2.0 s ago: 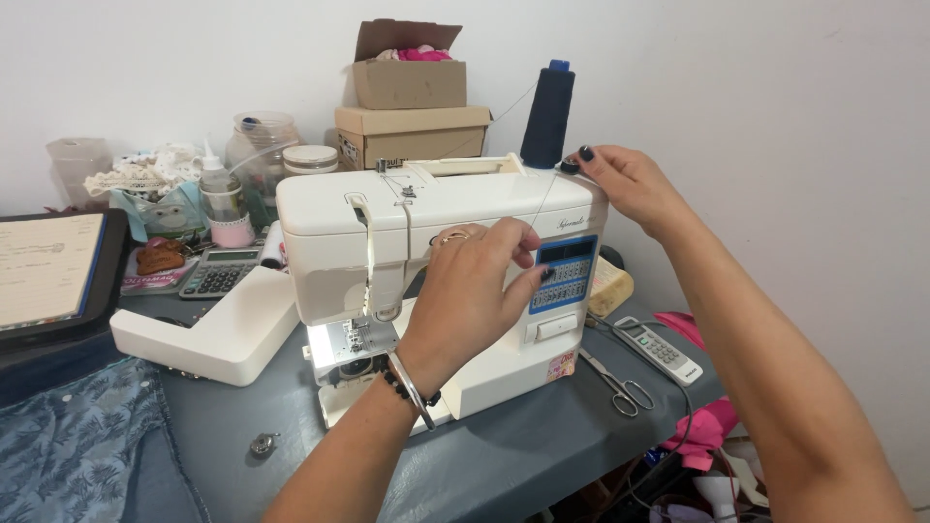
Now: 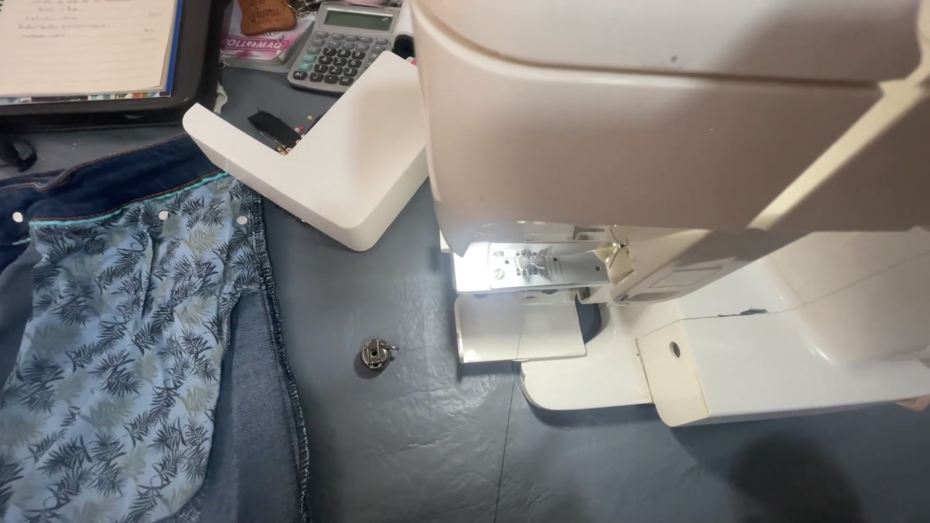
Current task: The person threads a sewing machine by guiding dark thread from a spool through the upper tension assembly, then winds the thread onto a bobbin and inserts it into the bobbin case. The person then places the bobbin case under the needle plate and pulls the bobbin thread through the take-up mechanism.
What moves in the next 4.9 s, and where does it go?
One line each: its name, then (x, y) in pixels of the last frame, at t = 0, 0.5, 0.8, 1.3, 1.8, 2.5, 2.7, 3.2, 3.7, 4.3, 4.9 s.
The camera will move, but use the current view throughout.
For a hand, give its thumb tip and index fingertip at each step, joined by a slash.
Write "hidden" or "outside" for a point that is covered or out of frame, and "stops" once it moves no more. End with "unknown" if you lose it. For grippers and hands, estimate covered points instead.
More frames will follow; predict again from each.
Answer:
metal bobbin with dark thread: hidden hidden hidden outside outside outside outside (628, 492) (600, 430) (590, 435) (590, 443)
silver metal bobbin case: (376, 353) (376, 353) (376, 353) (376, 353) (376, 353) (376, 353) (376, 353) (472, 362) (582, 422) (572, 473) (572, 484)

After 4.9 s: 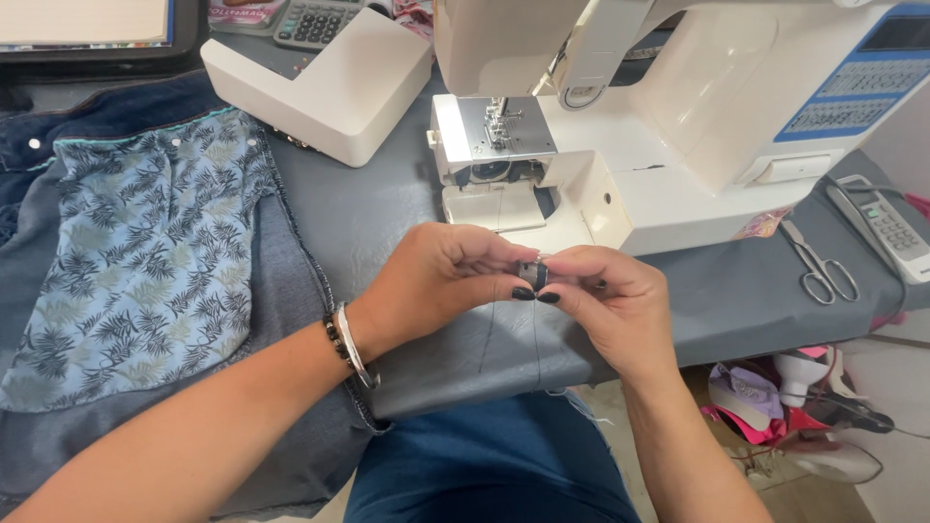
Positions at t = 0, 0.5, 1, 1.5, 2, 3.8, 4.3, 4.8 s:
metal bobbin with dark thread: (541, 275) (579, 261) (595, 408) (590, 466) (580, 462) hidden hidden hidden
silver metal bobbin case: (529, 273) (475, 273) (425, 274) stops
left hand: (532, 292)/(535, 258) (428, 269)/(427, 254) (605, 430)/(625, 382) (593, 485)/(608, 446) (582, 482)/(581, 447) unknown
right hand: (540, 286)/(549, 261) (583, 273)/(585, 246) (608, 381)/(584, 379) (602, 449)/(579, 464) (707, 441)/(681, 451) unknown

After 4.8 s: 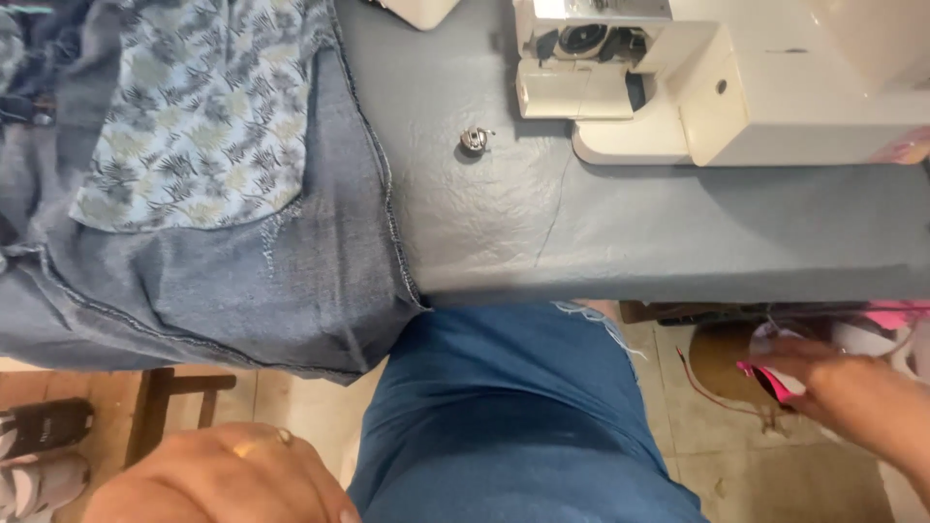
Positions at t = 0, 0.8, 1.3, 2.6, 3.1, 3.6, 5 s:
metal bobbin with dark thread: hidden (463, 218) (506, 239) (521, 280) (493, 278) (495, 274) (538, 274)
silver metal bobbin case: (475, 139) (498, 212) (524, 237) (535, 197) (535, 197) (535, 197) (557, 273)
left hand: (152, 521)/outside (466, 243)/(444, 206) (512, 258)/(498, 220) (512, 301)/(513, 263) (488, 296)/(487, 263) (489, 293)/(488, 258) (538, 291)/(533, 252)
right hand: (795, 404)/(749, 353) (500, 232)/(490, 174) (527, 253)/(529, 211) (674, 265)/(661, 266) unknown

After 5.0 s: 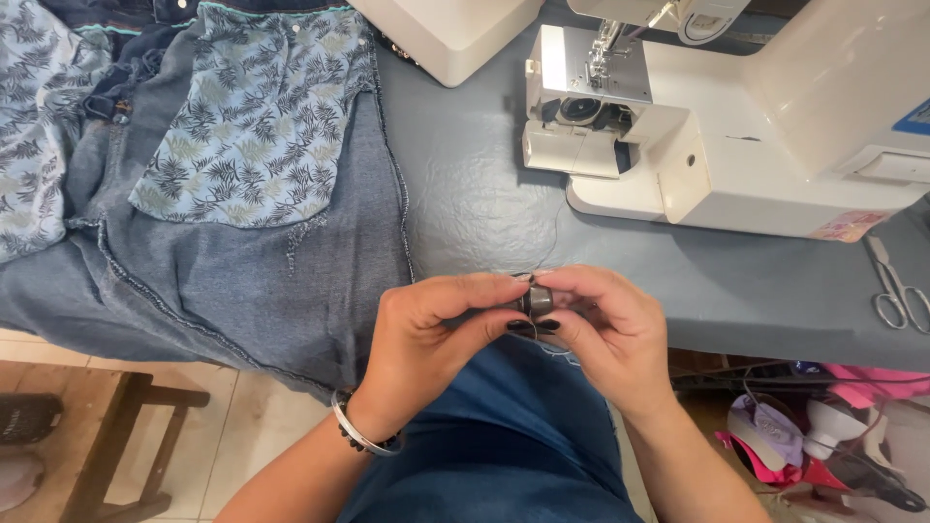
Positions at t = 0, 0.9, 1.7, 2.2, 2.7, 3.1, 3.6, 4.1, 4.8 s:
metal bobbin with dark thread: (525, 302) (507, 303) (509, 302) (482, 299) (478, 294) (475, 285) (500, 289) hidden hidden
silver metal bobbin case: (541, 301) (578, 298) (517, 215) (517, 215) (517, 215) (515, 248) (513, 290) (531, 289) (533, 281)
left hand: (523, 318)/(521, 283) (499, 327)/(496, 296) (500, 318)/(506, 288) (473, 314)/(477, 285) (468, 311)/(474, 283) (468, 304)/(468, 272) (504, 305)/(498, 274) (511, 306)/(509, 281) (511, 303)/(520, 272)
right hand: (542, 313)/(543, 277) (587, 307)/(585, 281) (728, 342)/(686, 380) unknown

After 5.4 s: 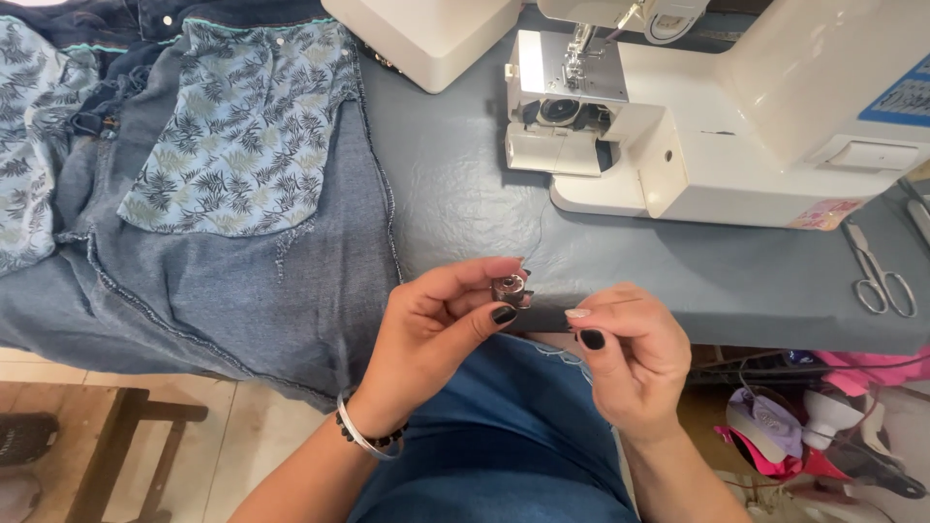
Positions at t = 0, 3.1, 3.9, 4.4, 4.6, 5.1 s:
silver metal bobbin case: (509, 288) (350, 264) (487, 171) (555, 124) (580, 108) (576, 109)
left hand: (505, 312)/(512, 267) (342, 312)/(342, 263) (550, 145)/(551, 149) (574, 152)/(563, 161) (561, 129)/(557, 142) (559, 135)/(536, 146)
right hand: (590, 328)/(577, 323) (863, 427)/(869, 411) (660, 121)/(663, 113) (612, 143)/(579, 128) (613, 123)/(612, 134) (570, 118)/(605, 117)

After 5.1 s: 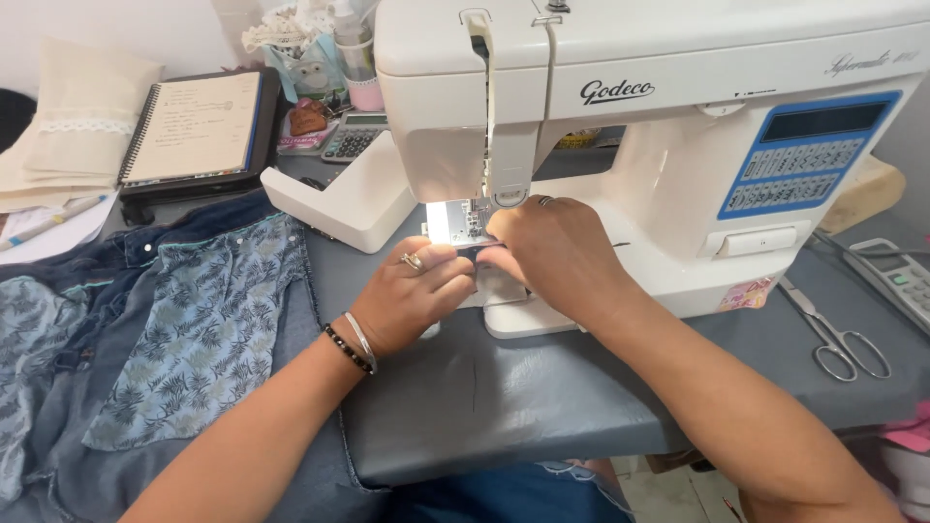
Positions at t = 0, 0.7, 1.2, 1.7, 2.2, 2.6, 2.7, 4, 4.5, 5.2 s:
left hand: (478, 272)/(464, 284) (479, 251)/(466, 253) (476, 241)/(446, 195) (472, 242)/(458, 200) (479, 234)/(451, 213) (478, 251)/(460, 206) (475, 254)/(462, 202) (461, 264)/(463, 261) (449, 242)/(446, 244) (460, 229)/(462, 229)
right hand: (490, 252)/(519, 246) (545, 200)/(558, 204) (554, 183)/(561, 182) (542, 205)/(549, 203) (537, 217)/(537, 215) stops

